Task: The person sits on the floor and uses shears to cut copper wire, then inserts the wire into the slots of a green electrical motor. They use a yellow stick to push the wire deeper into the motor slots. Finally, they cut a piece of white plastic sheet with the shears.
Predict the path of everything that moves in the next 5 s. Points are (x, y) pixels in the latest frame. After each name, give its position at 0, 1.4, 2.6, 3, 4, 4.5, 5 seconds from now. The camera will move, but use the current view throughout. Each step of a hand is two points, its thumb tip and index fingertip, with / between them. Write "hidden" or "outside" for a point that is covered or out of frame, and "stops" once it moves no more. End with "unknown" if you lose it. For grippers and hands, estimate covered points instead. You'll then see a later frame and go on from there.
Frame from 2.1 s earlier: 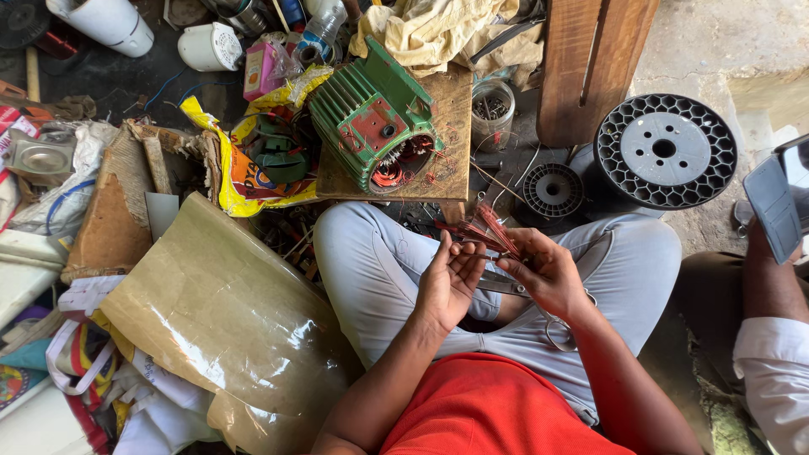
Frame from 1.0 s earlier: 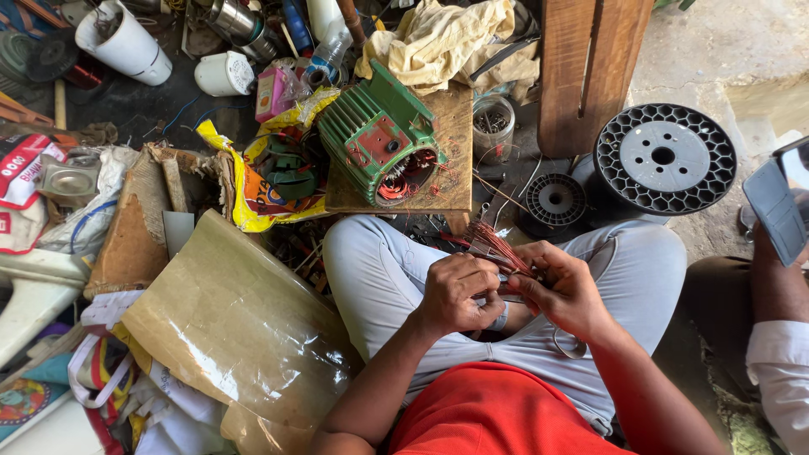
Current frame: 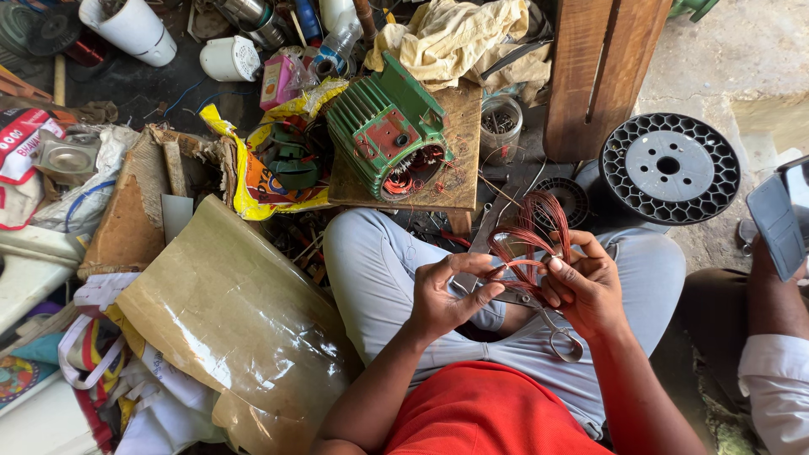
bundle of copper wire coils: (531, 243) (488, 257) (484, 252) (478, 256) (485, 256) (478, 254) (485, 238)
left hand: (499, 289)/(489, 258) (495, 287)/(490, 283) (480, 257)/(486, 253) (474, 259)/(482, 257) (480, 272)/(491, 268) (471, 269)/(480, 269) (472, 264)/(485, 263)
right hand: (556, 261)/(557, 237) (506, 277)/(509, 269) (500, 280)/(495, 257) (507, 276)/(508, 258) (492, 282)/(485, 280) (486, 286)/(489, 294) (490, 270)/(497, 279)

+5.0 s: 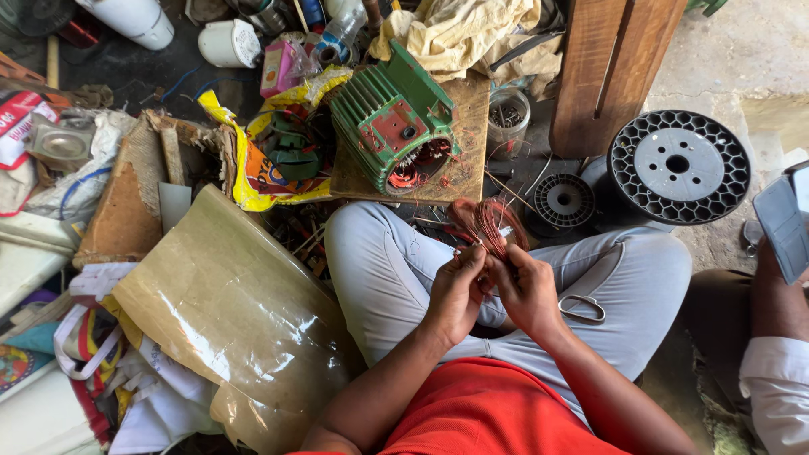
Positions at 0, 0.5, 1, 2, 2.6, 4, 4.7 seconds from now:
bundle of copper wire coils: (488, 230) (478, 241) (488, 255) (478, 261) (487, 258) (467, 277) (469, 295)
left hand: (475, 256)/(488, 255) (452, 255)/(460, 246) (445, 245)/(459, 252) (457, 260)/(462, 263) (462, 249)/(480, 258) (486, 286)/(459, 288) (478, 306)/(441, 306)
right hand: (493, 262)/(499, 271) (470, 281)/(482, 285) (488, 304)/(484, 290) (480, 288)/(481, 288) (493, 293)/(498, 275) (486, 294)/(483, 275) (522, 299)/(514, 282)

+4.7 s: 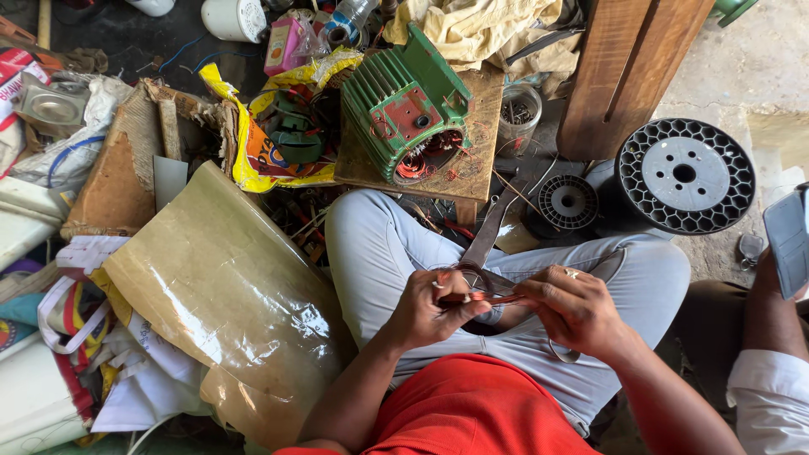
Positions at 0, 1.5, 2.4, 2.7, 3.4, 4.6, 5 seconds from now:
bundle of copper wire coils: (474, 294) (487, 316) (470, 285) (489, 295) (488, 307) (499, 340) (493, 316)
left hand: (484, 307)/(445, 304) (500, 318)/(497, 318) (492, 286)/(489, 293) (495, 309)/(499, 292) (504, 314)/(481, 318) (494, 324)/(485, 329) (483, 311)/(485, 318)
right hand: (526, 301)/(520, 284) (531, 311)/(531, 311) (506, 290)/(501, 277) (511, 304)/(500, 292) (526, 310)/(522, 308) (500, 328)/(545, 315) (505, 303)/(511, 294)

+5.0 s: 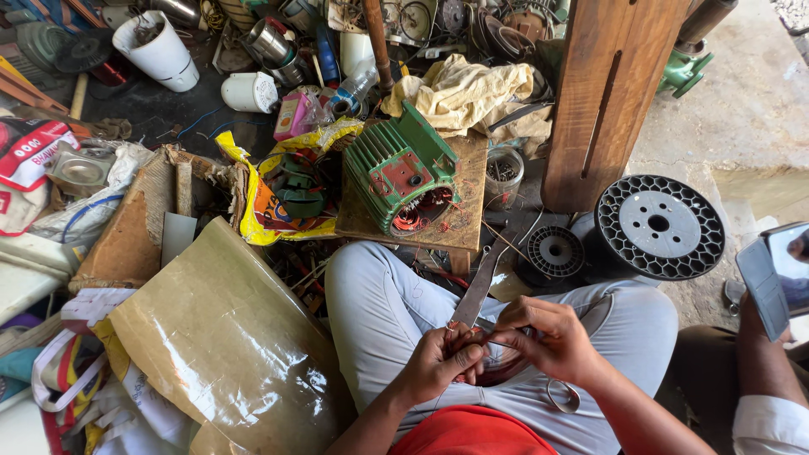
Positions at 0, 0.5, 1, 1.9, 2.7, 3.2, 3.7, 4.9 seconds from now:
bundle of copper wire coils: (487, 354) (494, 330) (494, 338) (485, 313) (473, 292) (473, 282) (505, 307) (495, 303)
small black spool: (555, 250) (555, 250) (555, 250) (555, 250) (555, 250) (555, 250) (555, 250) (515, 250)
left hand: (478, 350)/(480, 357) (492, 334)/(500, 330) (476, 306)/(493, 325) (502, 328)/(494, 337) (457, 283)/(481, 257) (488, 287)/(498, 270) (496, 333)/(498, 312) (473, 308)/(475, 299)
right hand: (497, 341)/(503, 331) (516, 301)/(512, 283) (520, 320)/(503, 300) (518, 318)/(516, 317) (482, 326)/(492, 277) (480, 328)/(481, 307) (521, 315)/(512, 316) (533, 259)/(536, 245)

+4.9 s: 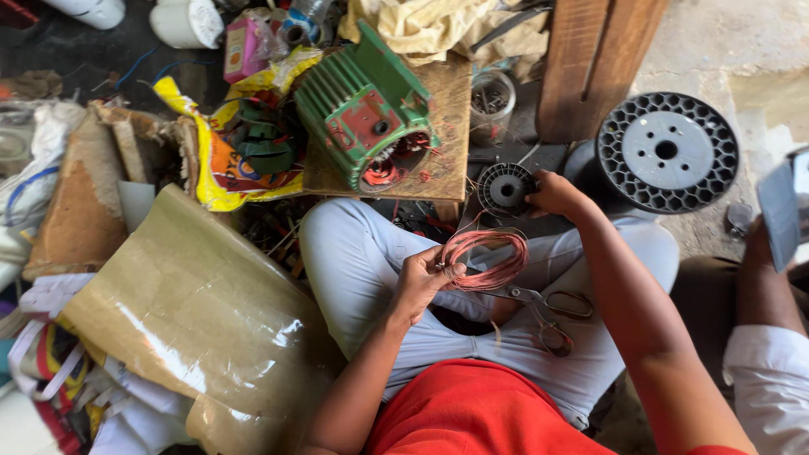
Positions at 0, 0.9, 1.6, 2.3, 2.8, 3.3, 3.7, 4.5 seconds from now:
bundle of copper wire coils: (484, 259) (481, 257) (465, 263) (448, 262) (463, 258) (514, 203) (505, 199) (521, 211)
single copper wire coil: hidden hidden (519, 247) (588, 231) (594, 242) (589, 263) (583, 253) (595, 244)
left hand: (461, 267)/(462, 256) (455, 262)/(454, 253) (458, 263)/(452, 250) (442, 271)/(436, 258) (451, 256)/(444, 254) (498, 199)/(489, 189) (489, 190)/(481, 181) (506, 208)/(478, 201)
right hand: (526, 199)/(529, 182) (507, 245)/(507, 231) (563, 235)/(550, 218) (648, 197)/(633, 189) (659, 263)/(662, 232) (620, 294)/(632, 269) (593, 271)/(618, 246) (639, 228)/(648, 205)

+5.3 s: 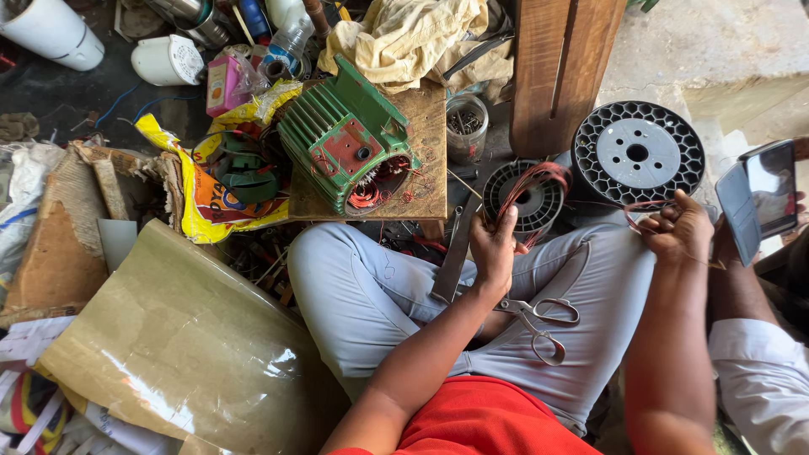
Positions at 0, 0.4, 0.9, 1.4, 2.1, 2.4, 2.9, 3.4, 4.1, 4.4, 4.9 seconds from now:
bundle of copper wire coils: (532, 202) (528, 115) (533, 114) (555, 164) (548, 196) (520, 228) (531, 208) (541, 178) (528, 184) stops
single copper wire coil: (647, 217) (634, 218) (531, 260) (570, 257) (612, 268) (593, 228) (616, 196) (613, 210) (622, 184) (474, 225) (444, 246)
small black spool: (522, 197) (516, 116) (520, 109) (549, 153) (552, 152) (552, 152) (686, 114) (636, 152) (609, 181) stops
large black spool with grey centre: (637, 153) (629, 145) (542, 179) (531, 183) stops
left hand: (512, 208)/(505, 216) (501, 136)/(495, 149) (505, 124)/(503, 136) (536, 159)/(525, 161) (509, 200)/(508, 184) (479, 233)/(480, 220) (489, 200)/(493, 191) (513, 170)/(493, 146) (497, 185)/(496, 168) (454, 244)/(462, 225) (405, 254)/(415, 234)
right hand: (679, 188)/(678, 202) (649, 181)/(652, 200) (548, 216)/(546, 242) (587, 222)/(587, 227) (624, 265)/(607, 225) (605, 162)/(595, 178) (699, 140)/(679, 164) (645, 158)/(643, 174) (636, 183)/(663, 154) (470, 250)/(466, 237) (447, 255)/(460, 222)

